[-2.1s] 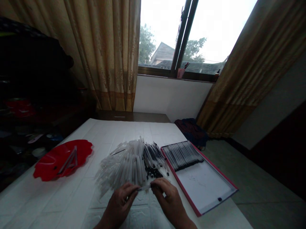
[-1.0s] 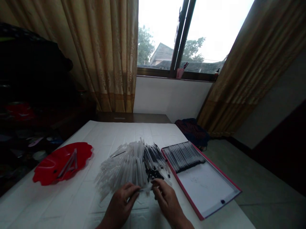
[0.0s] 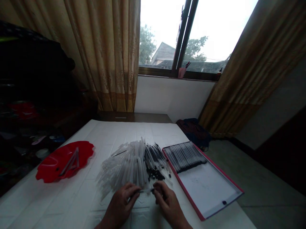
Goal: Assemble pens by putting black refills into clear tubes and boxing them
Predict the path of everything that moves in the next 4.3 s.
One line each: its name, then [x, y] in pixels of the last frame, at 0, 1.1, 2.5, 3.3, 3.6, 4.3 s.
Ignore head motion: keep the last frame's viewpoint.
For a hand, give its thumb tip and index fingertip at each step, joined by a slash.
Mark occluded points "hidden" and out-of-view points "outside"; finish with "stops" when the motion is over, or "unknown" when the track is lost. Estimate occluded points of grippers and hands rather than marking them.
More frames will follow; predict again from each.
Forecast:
left hand: [139, 194]/[143, 192] [139, 198]/[143, 195] [125, 189]/[128, 187] [125, 187]/[129, 185] [126, 187]/[130, 184] [133, 194]/[137, 193]
right hand: [155, 189]/[153, 188] [148, 197]/[144, 191] [153, 192]/[149, 191] [155, 188]/[151, 188] [153, 188]/[150, 187] [152, 195]/[148, 197]

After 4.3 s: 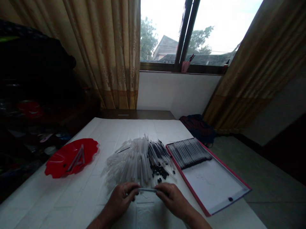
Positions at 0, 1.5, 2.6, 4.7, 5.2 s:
clear pen tube: [147, 190] [176, 155] hidden hidden hidden
clear pen tube: hidden hidden [147, 171] hidden [135, 177]
black ink refill: hidden hidden hidden [169, 154] [173, 170]
left hand: [138, 189]/[141, 189] [114, 174]/[115, 166] [116, 176]/[118, 168] unknown
right hand: [156, 191]/[153, 192] [177, 157]/[176, 158] [149, 180]/[150, 177] [173, 160]/[170, 161] [184, 167]/[181, 167]

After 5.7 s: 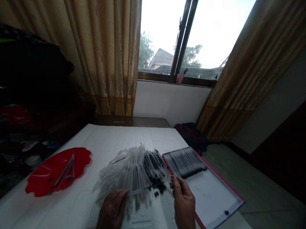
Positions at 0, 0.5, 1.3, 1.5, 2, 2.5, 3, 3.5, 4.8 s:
clear pen tube: [133, 192] [134, 193] [134, 194] [135, 196] [136, 197] [136, 197] [136, 197] stops
black ink refill: [159, 183] [144, 189] hidden hidden hidden hidden hidden hidden hidden
small black pen cap: hidden hidden [158, 192] [152, 192] [147, 194] [148, 195] stops
left hand: [124, 200]/[128, 192] [126, 202]/[130, 193] [127, 203]/[131, 195] [128, 204]/[132, 195] [128, 204]/[133, 196] stops
right hand: [174, 179]/[171, 178] [156, 185]/[152, 185] [161, 196]/[156, 191] [155, 197]/[150, 193] [148, 197]/[145, 192] [150, 193]/[151, 196] [146, 197]/[147, 196] [148, 197]/[146, 202] [149, 199]/[147, 195]

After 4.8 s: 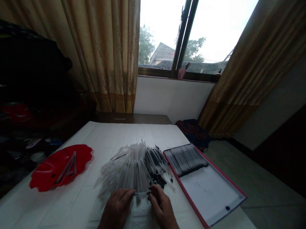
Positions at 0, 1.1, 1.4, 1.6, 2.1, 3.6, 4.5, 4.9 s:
clear pen tube: [139, 193] [139, 195] [139, 194] [139, 194] [139, 195] [144, 186] [138, 189] [137, 192]
left hand: [129, 199]/[135, 192] [129, 198]/[136, 193] [129, 197]/[135, 192] [128, 198]/[135, 193] [129, 198]/[136, 193] [96, 183]/[96, 178] [119, 189]/[123, 186] [122, 192]/[125, 186]
right hand: [150, 194]/[148, 190] [150, 192]/[149, 202] [150, 194]/[147, 192] [150, 194]/[148, 196] [150, 192]/[150, 203] [152, 191]/[148, 190] [149, 195]/[146, 191] [148, 195]/[145, 193]

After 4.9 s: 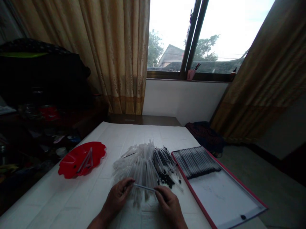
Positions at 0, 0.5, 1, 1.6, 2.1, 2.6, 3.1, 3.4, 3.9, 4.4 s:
clear pen tube: [145, 188] [149, 193] [150, 194] [162, 181] [188, 161] [182, 161] hidden hidden hidden hidden
clear pen tube: hidden hidden hidden hidden hidden hidden hidden hidden [157, 172] [147, 189]
left hand: [132, 186]/[135, 181] [143, 193]/[143, 192] [144, 194]/[144, 194] [139, 185]/[137, 180] [125, 179]/[128, 175] [123, 180]/[126, 175] [123, 180]/[126, 175] [122, 181]/[125, 176] [123, 180]/[126, 176] [138, 198]/[140, 188]
right hand: [156, 191]/[153, 189] [159, 195]/[155, 195] [158, 195]/[155, 200] [174, 186]/[169, 181] [190, 162]/[189, 162] [186, 165]/[186, 163] [184, 164]/[182, 163] [172, 173]/[169, 172] [163, 181]/[161, 182] [159, 195]/[155, 194]

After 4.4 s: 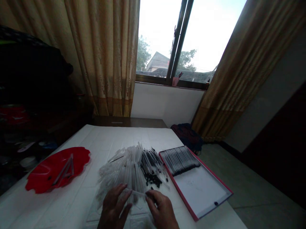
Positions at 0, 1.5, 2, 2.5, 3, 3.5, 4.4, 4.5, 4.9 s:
clear pen tube: [136, 193] [124, 189] [130, 187] [130, 188] [130, 191] [130, 192] [132, 193] stops
black ink refill: hidden [156, 163] [159, 179] [153, 180] [146, 184] hidden hidden hidden hidden
small black pen cap: hidden hidden hidden hidden hidden [154, 187] [152, 189] [150, 189] [146, 190]
left hand: [127, 203]/[129, 192] [125, 197]/[124, 190] [122, 196]/[123, 190] [122, 198]/[124, 190] [124, 200]/[126, 192] [125, 200]/[126, 192] [126, 201]/[128, 193] stops
right hand: [148, 197]/[144, 196] [158, 169]/[155, 166] [173, 177]/[171, 177] [168, 178]/[165, 178] [159, 178]/[155, 178] [155, 190]/[153, 188] [153, 193]/[150, 189] [152, 193]/[148, 189] [149, 194]/[143, 190]

